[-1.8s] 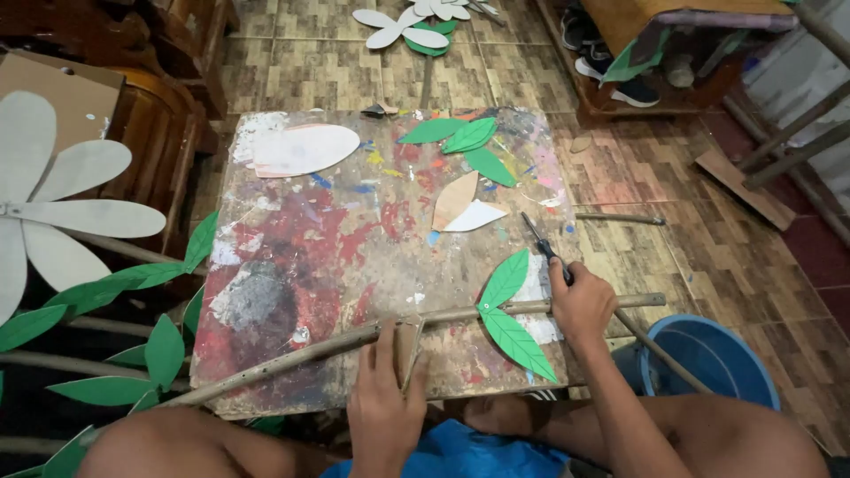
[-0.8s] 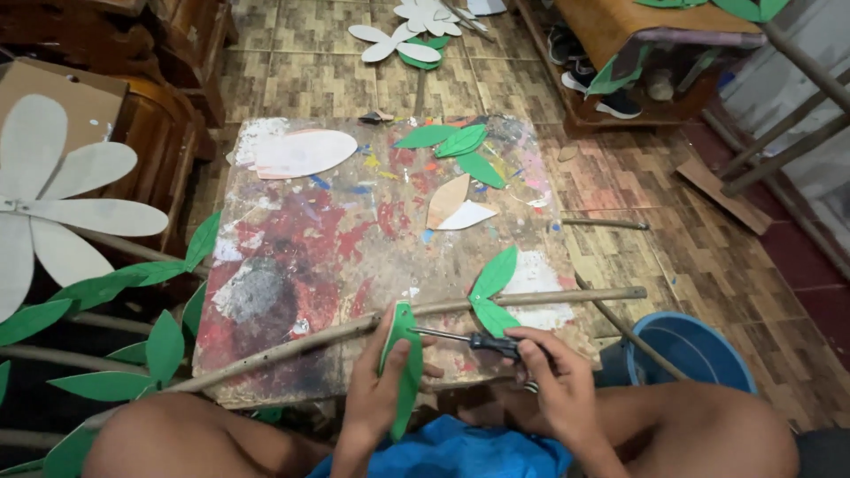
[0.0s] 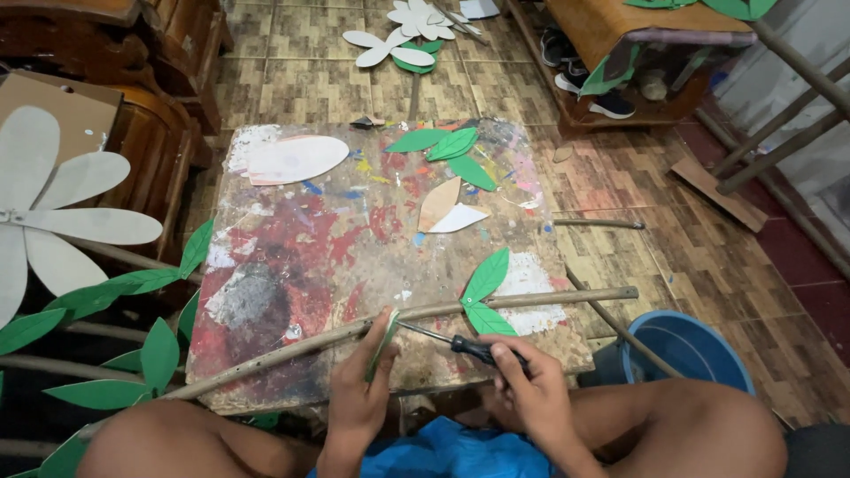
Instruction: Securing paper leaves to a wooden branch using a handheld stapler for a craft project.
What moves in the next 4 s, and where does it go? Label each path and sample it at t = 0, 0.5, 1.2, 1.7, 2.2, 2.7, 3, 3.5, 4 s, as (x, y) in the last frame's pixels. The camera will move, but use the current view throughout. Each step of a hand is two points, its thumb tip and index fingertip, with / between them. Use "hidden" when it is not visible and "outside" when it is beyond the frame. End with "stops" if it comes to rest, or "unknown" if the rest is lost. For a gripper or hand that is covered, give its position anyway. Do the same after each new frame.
black-handled screwdriver: (460, 344) (454, 360) (453, 368) (457, 368) (460, 376) (470, 370) (470, 361) (474, 360) (460, 363)
pair of green leaves: (384, 344) (387, 340) (390, 342) (396, 344) (403, 343) (411, 346) stops
left hand: (394, 353)/(387, 314) (390, 354)/(390, 314) (398, 349)/(391, 312) (401, 354)/(398, 319) (405, 358)/(403, 317) (412, 361)/(414, 317) (413, 357)/(412, 317) (415, 358)/(410, 334) (415, 355)/(410, 329)
right hand: (500, 352)/(482, 343) (476, 382)/(466, 387) (472, 372)/(451, 393) (462, 389)/(474, 395) (464, 371)/(444, 383) (464, 382)/(480, 380) (472, 375)/(479, 364) (471, 373)/(471, 348) (465, 374)/(457, 375)

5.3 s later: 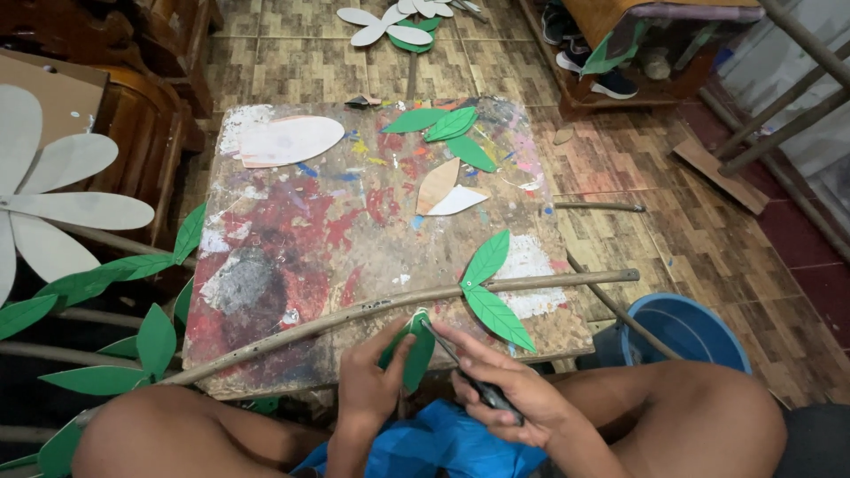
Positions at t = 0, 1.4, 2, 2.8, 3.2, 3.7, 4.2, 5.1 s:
black-handled screwdriver: (471, 376) (495, 341) (488, 341) (495, 365) (497, 370) (493, 375) (484, 368) (462, 355)
pair of green leaves: (416, 353) (434, 423) (456, 423) (433, 388) (443, 430) stops
left hand: (410, 343)/(404, 319) (423, 395)/(418, 399) (449, 397)/(438, 407) (425, 368)/(414, 341) (432, 401)/(428, 393) (432, 390)/(422, 381) (434, 391)/(425, 381) (434, 391)/(431, 385)
right hand: (466, 361)/(439, 322) (493, 358)/(484, 329) (495, 360)/(484, 328) (506, 379)/(491, 356) (506, 381)/(492, 357) (504, 386)/(492, 371) (490, 379)/(481, 347) (473, 365)/(470, 318)

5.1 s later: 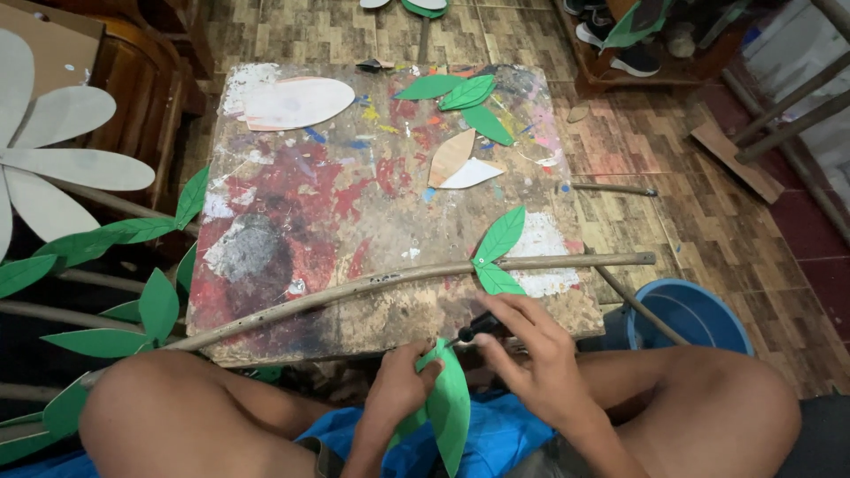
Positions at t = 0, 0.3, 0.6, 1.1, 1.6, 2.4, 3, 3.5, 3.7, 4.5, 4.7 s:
black-handled screwdriver: (470, 332) (473, 334) (472, 333) (477, 336) (478, 335) (480, 342) (485, 334) (488, 333) (488, 339) stops
right hand: (481, 342)/(480, 296) (491, 334)/(486, 306) (494, 342)/(488, 305) (486, 337)/(489, 313) (505, 347)/(491, 329) (496, 354)/(487, 330) (503, 331)/(510, 311) (501, 332)/(509, 300) (507, 337)/(508, 324) (514, 349)/(527, 357) (507, 349)/(512, 344)

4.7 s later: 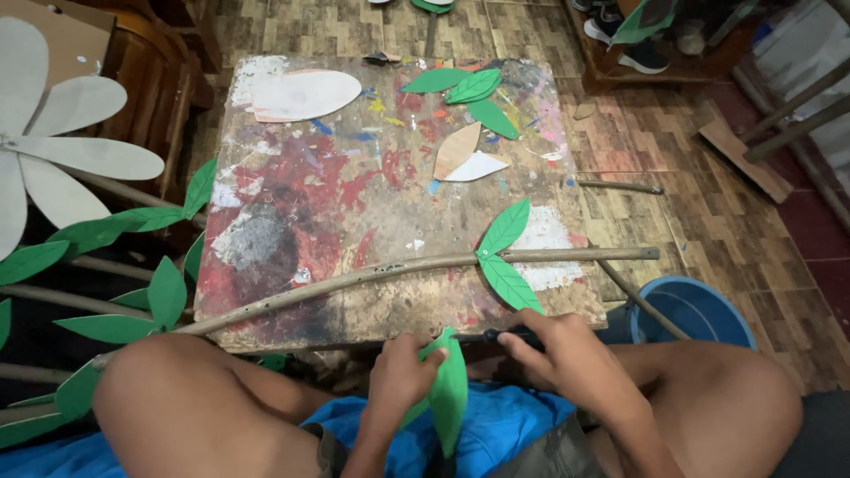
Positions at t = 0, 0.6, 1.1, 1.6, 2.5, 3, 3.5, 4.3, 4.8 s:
black-handled screwdriver: (495, 336) (494, 337) (499, 339) (499, 334) (503, 340) (498, 341) (497, 340) (564, 324) (553, 328)
pair of green leaves: (446, 390) (442, 388) (442, 388) (440, 389) (432, 393) (428, 394) (431, 398) (416, 335) (343, 164)
left hand: (440, 356)/(424, 350) (440, 353)/(429, 342) (439, 354)/(429, 341) (438, 355)/(430, 340) (433, 358)/(436, 350) (429, 360)/(434, 352) (431, 365)/(433, 359) (430, 297)/(411, 276) (336, 195)/(310, 186)
right hand: (509, 343)/(514, 338) (502, 340)/(516, 333) (509, 350)/(497, 332) (516, 332)/(519, 324) (513, 347)/(514, 329) (516, 343)/(517, 331) (519, 356)/(517, 354) (564, 313)/(568, 308) (551, 324)/(556, 315)

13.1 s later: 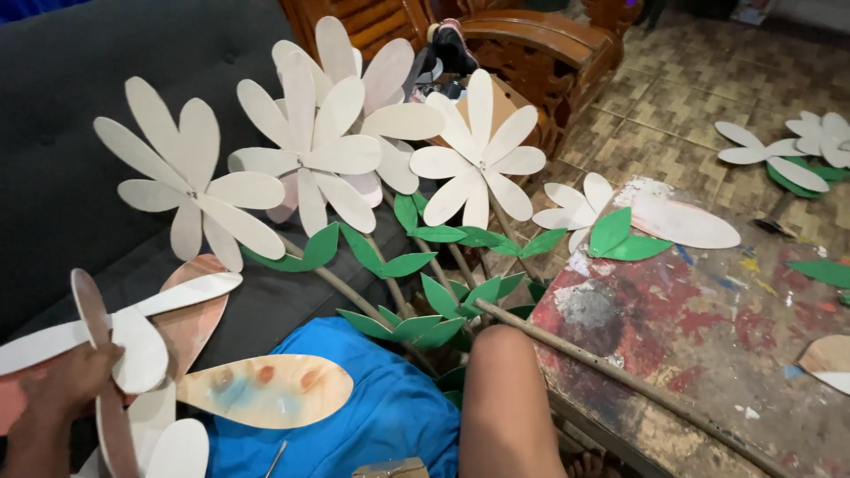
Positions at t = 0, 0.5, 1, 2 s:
bunch of large white and orange flower petals: (133, 358) (42, 302) (244, 195) (701, 320)
left hand: (111, 348)/(103, 356) (69, 171)/(50, 114) (383, 117)/(379, 110) (690, 262)/(668, 271)

